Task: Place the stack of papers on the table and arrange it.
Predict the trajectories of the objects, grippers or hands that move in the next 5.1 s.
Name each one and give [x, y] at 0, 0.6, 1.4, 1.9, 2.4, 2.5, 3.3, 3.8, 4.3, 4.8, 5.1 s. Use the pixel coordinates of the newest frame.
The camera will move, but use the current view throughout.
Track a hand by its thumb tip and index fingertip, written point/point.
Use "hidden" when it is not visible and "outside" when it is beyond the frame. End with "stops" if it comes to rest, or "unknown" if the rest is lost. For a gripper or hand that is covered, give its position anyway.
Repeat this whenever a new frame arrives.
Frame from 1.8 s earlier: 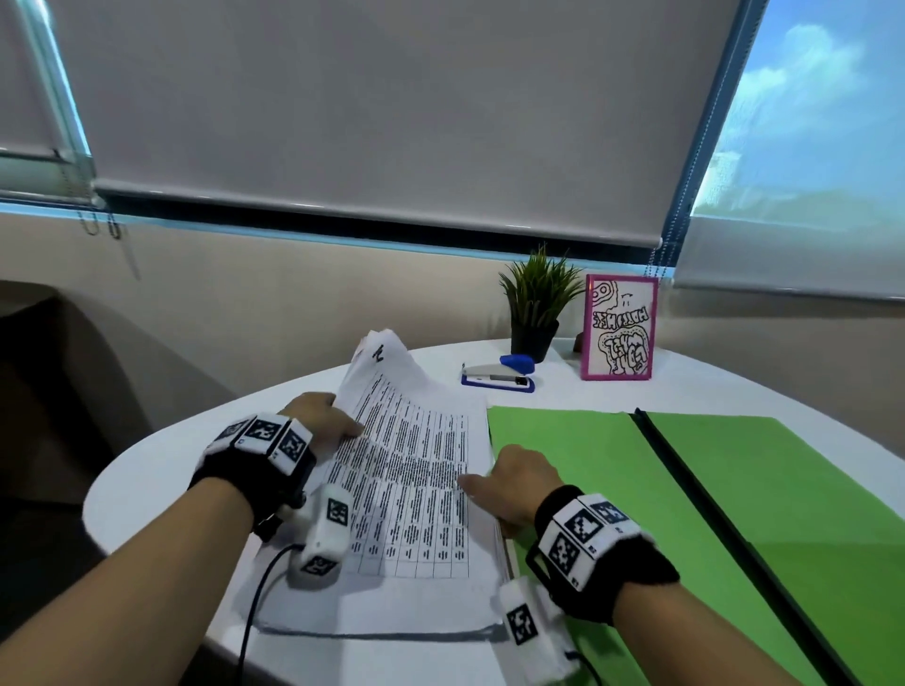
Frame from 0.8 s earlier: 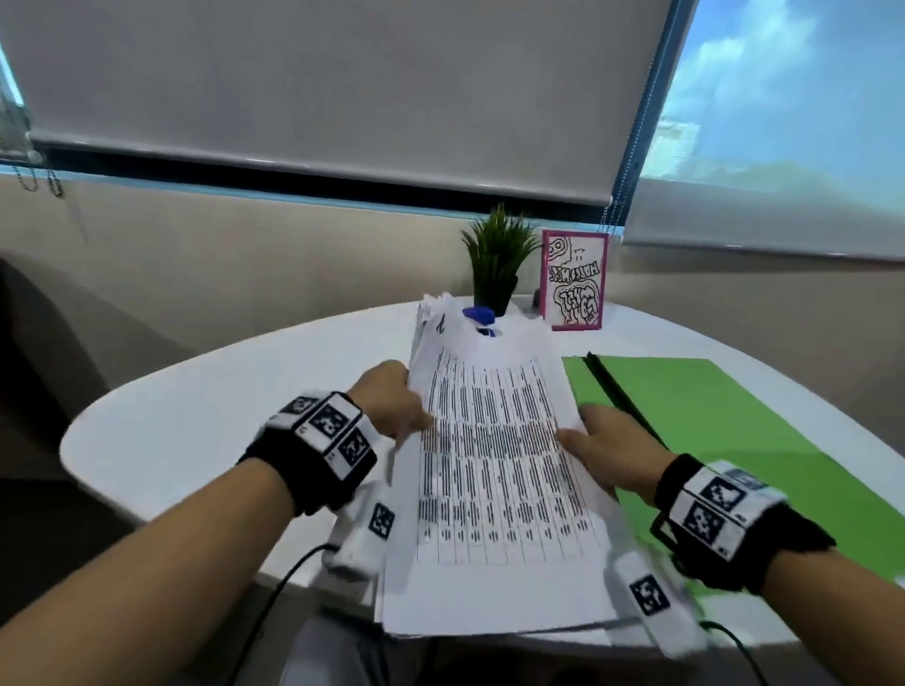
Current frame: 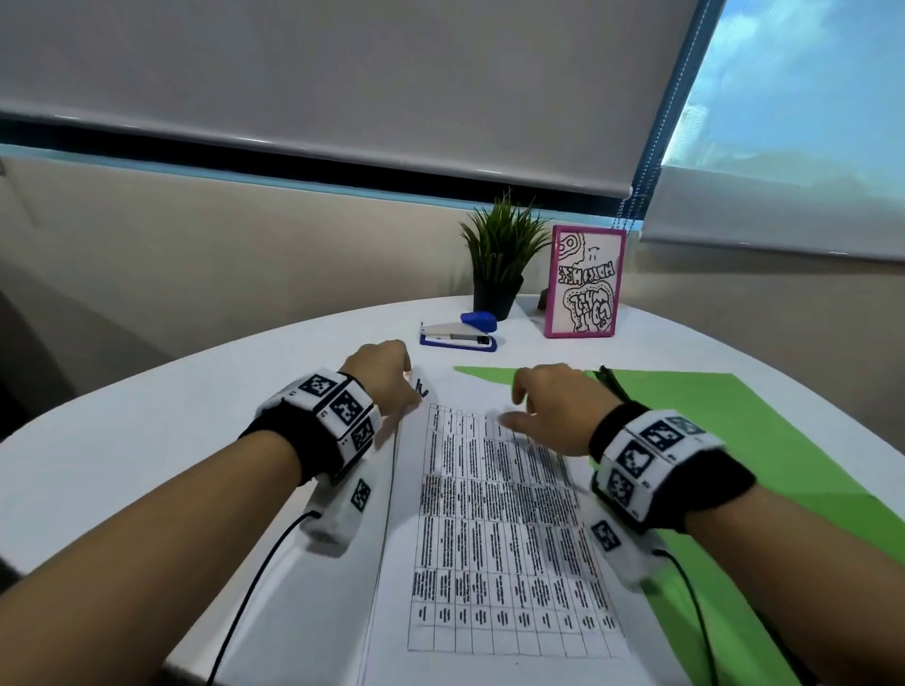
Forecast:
stack of printed papers: [502, 516] [485, 510] [481, 486] [480, 488] [485, 490] [483, 490] [497, 524] [508, 538] [518, 533] [512, 522] [552, 597]
printed sheet numbered 15: hidden hidden hidden [409, 452] [405, 452] [409, 445] [416, 461] [421, 448] [382, 322] [416, 213] [476, 502]
left hand: [415, 403]/[407, 372] [427, 366]/[413, 375] [437, 358]/[427, 372] [442, 342]/[435, 358] [421, 377]/[412, 377] [426, 367]/[409, 374] [407, 441]/[392, 437] [426, 433]/[421, 423] [296, 257]/[310, 254] [321, 171]/[319, 157] [431, 416]/[416, 428]
right hand: [498, 417]/[516, 401] [444, 395]/[452, 385] [457, 390]/[464, 392] [485, 402]/[490, 392] [482, 390]/[489, 390] [482, 386]/[487, 387] [517, 419]/[533, 380] [591, 424]/[600, 416] [601, 413]/[591, 405] [591, 402]/[576, 397] [594, 322]/[566, 367]

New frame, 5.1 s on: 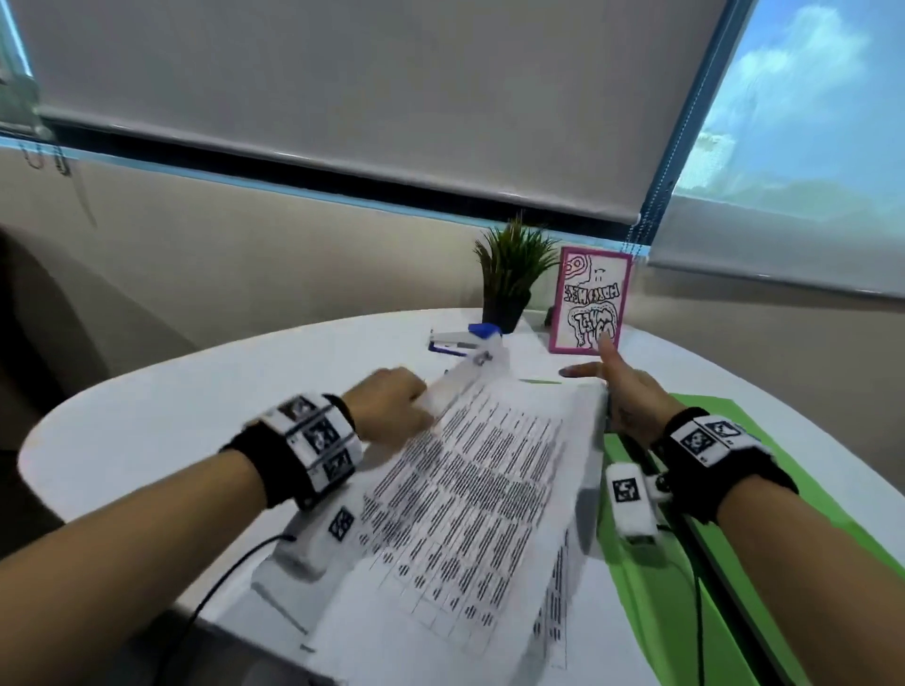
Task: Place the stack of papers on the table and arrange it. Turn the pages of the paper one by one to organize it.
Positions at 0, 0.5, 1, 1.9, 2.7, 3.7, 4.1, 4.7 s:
stack of printed papers: [530, 587] [486, 540] [507, 556] [485, 524] [496, 540] [499, 528] stops
printed sheet numbered 15: [467, 495] [492, 518] [490, 494] [503, 501] [516, 530] [512, 519] stops
left hand: [431, 413]/[417, 423] [443, 442]/[416, 427] [455, 447]/[442, 443] [425, 406]/[417, 421] [405, 387]/[397, 389] [419, 421]/[406, 396] [429, 388]/[426, 379] [460, 382]/[445, 371]
right hand: [588, 338]/[561, 378] [552, 415]/[547, 396] [504, 408]/[516, 365] [537, 392]/[540, 392] [513, 425]/[504, 414] [504, 425]/[507, 416] [505, 425]/[503, 411] [495, 411]/[498, 397]

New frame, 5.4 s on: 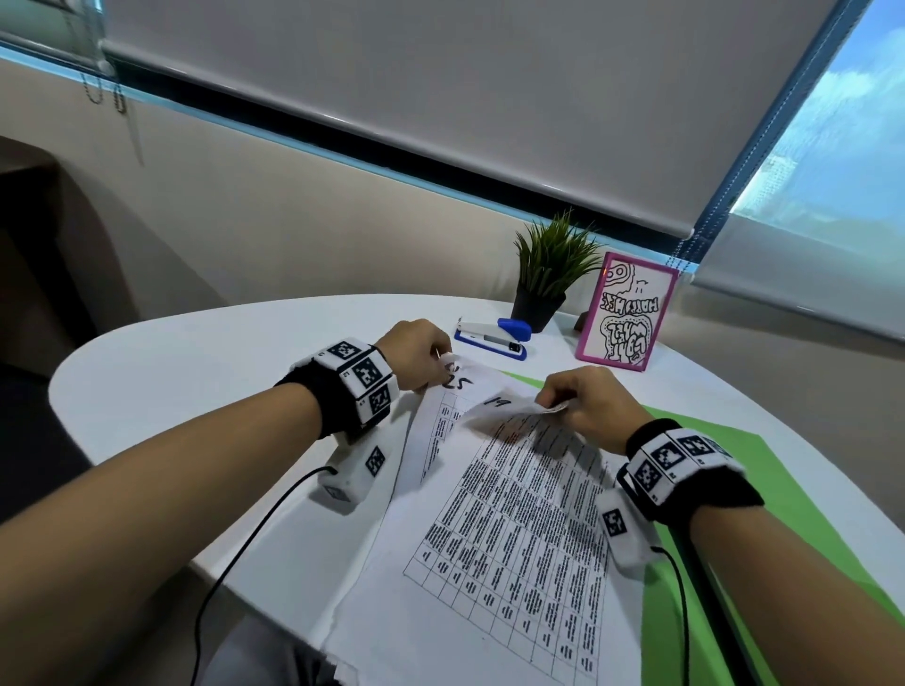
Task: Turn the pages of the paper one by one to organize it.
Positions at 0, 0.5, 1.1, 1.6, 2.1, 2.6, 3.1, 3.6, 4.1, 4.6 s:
stack of printed papers: [502, 523] [510, 527] [517, 522] [516, 526] [509, 535] [506, 621] [523, 548] [523, 534] [535, 552] [528, 542]
printed sheet numbered 15: [516, 523] [528, 520] [533, 516] [533, 513] [530, 520] [514, 629] [514, 629] hidden hidden hidden
printed sheet numbered 12: hidden hidden [423, 450] [420, 471] [426, 266] [521, 414] [559, 531] [550, 526] [566, 542] [557, 532]
left hand: [448, 376]/[441, 372] [478, 425]/[453, 430] [462, 370]/[460, 349] [471, 377]/[451, 380] [375, 199]/[376, 208] [482, 323]/[466, 324] [482, 429]/[462, 426] [469, 439]/[464, 421] [472, 452]/[468, 442] [470, 452]/[461, 426]
right hand: [555, 416]/[542, 413] [536, 419]/[544, 409] [531, 413]/[540, 400] [532, 416]/[538, 389] [543, 419]/[567, 367] [680, 311]/[619, 330] [631, 455]/[629, 419] [557, 459]/[564, 395] [567, 416]/[578, 376] [570, 418]/[579, 409]

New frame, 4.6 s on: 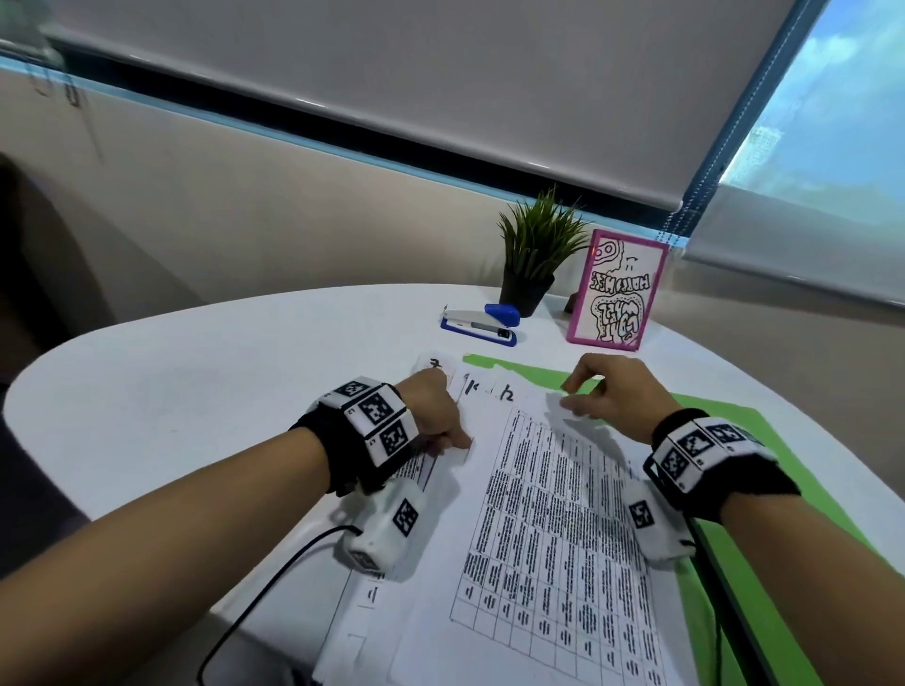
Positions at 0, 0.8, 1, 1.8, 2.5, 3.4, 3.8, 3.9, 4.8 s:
stack of printed papers: [523, 537] [523, 535] [534, 544] [534, 540] [540, 534] [550, 527] [538, 522] [532, 525] [513, 518]
printed sheet numbered 15: hidden hidden [483, 454] [492, 444] [516, 431] [536, 419] [509, 418] [508, 418] [508, 402]
printed sheet numbered 12: [554, 523] [550, 529] [567, 545] [544, 535] [552, 534] [566, 530] [550, 526] [548, 526] [531, 512]
printed sheet numbered 7: hidden hidden hidden hidden hidden [434, 455] [444, 432] [428, 429] [426, 422]
left hand: [460, 446]/[449, 420] [490, 411]/[489, 405] [490, 417]/[473, 418] [496, 423]/[482, 422] [495, 419]/[470, 384] [481, 409]/[459, 399] [473, 365]/[476, 367] [436, 359]/[445, 342] [461, 324]/[446, 332]
right hand: [563, 405]/[572, 395] [562, 411]/[577, 414] [588, 426]/[597, 421] [578, 420]/[595, 418] [574, 413]/[576, 394] [597, 406]/[598, 406] [561, 402]/[561, 384] [562, 401]/[561, 382] [583, 417]/[588, 402]

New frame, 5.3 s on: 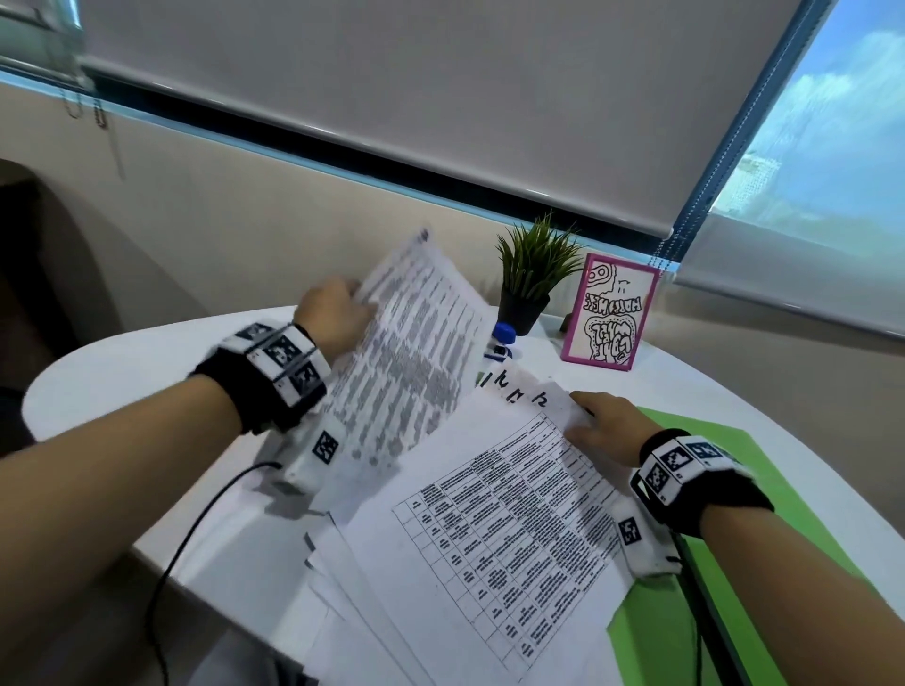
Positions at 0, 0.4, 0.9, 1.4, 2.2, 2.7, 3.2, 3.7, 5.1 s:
stack of printed papers: [488, 537] [491, 535] [551, 586] [551, 586] [551, 586] [515, 549] [513, 537] [518, 535] [517, 554]
printed sheet numbered 15: [492, 417] hidden hidden hidden [504, 403] stops
printed sheet numbered 12: [506, 523] [505, 525] [592, 567] [592, 567] [592, 567] [502, 436] stops
printed sheet numbered 7: [403, 368] [466, 206] [497, 505] [495, 538] [530, 559] [546, 556] [536, 545] [541, 557] [530, 554]
printed sheet numbered 11: hidden hidden hidden hidden hidden hidden hidden [414, 456] [421, 378]
left hand: [375, 300]/[371, 303] [384, 143]/[391, 153] [461, 428]/[458, 423] [480, 458]/[483, 451] [523, 472]/[487, 474] [475, 448]/[467, 453] [493, 462]/[484, 462] [425, 409]/[425, 391] [400, 332]/[380, 359]
right hand: [569, 427]/[560, 410] [569, 433]/[568, 412] [600, 362]/[579, 388] [571, 442]/[568, 425] [531, 422]/[543, 409] [566, 433]/[568, 430] [558, 435]/[571, 424] [560, 437]/[571, 435] [580, 443]/[582, 440]

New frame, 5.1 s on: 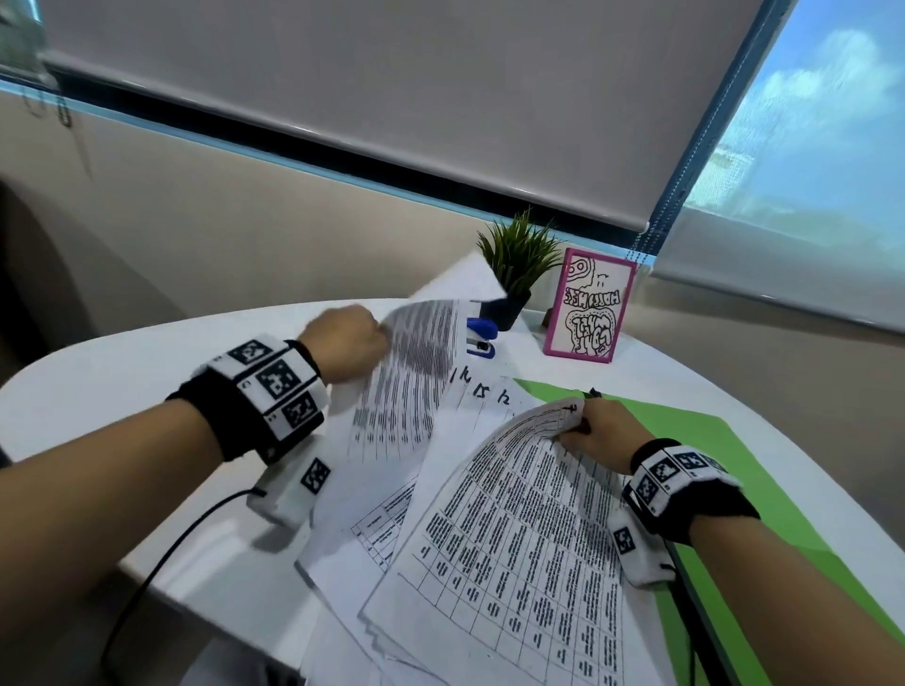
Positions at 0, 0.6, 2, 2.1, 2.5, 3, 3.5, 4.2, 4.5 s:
stack of printed papers: [502, 545] [512, 565] [511, 510] [517, 515] [522, 520] [523, 532] [527, 556] [553, 555] [538, 536]
printed sheet numbered 15: [464, 424] [464, 424] [464, 424] [464, 424] [492, 402] [488, 406] [480, 416] stops
printed sheet numbered 7: [516, 545] [518, 558] [537, 535] [541, 539] [536, 536] [544, 539] [549, 559] [542, 535] [550, 534]
printed sheet numbered 11: [403, 375] [491, 351] [481, 433] [482, 433] hidden hidden hidden hidden hidden
printed sheet numbered 8: hidden hidden [417, 432] [418, 434] [437, 409] [446, 404] [435, 226] [464, 458] [449, 524]
left hand: [381, 330]/[361, 357] [434, 312]/[435, 318] [425, 414]/[402, 419] [425, 397]/[396, 405] [444, 359]/[421, 386] [437, 408]/[425, 441] [359, 134]/[361, 175] [496, 396]/[478, 427] [519, 421]/[489, 462]
right hand: [562, 434]/[564, 432] [595, 417]/[612, 421] [561, 421]/[566, 419] [564, 423]/[571, 426] [576, 438]/[586, 442] [560, 449]/[572, 445] [564, 447]/[579, 444] [587, 407]/[590, 392] [579, 416]/[582, 399]

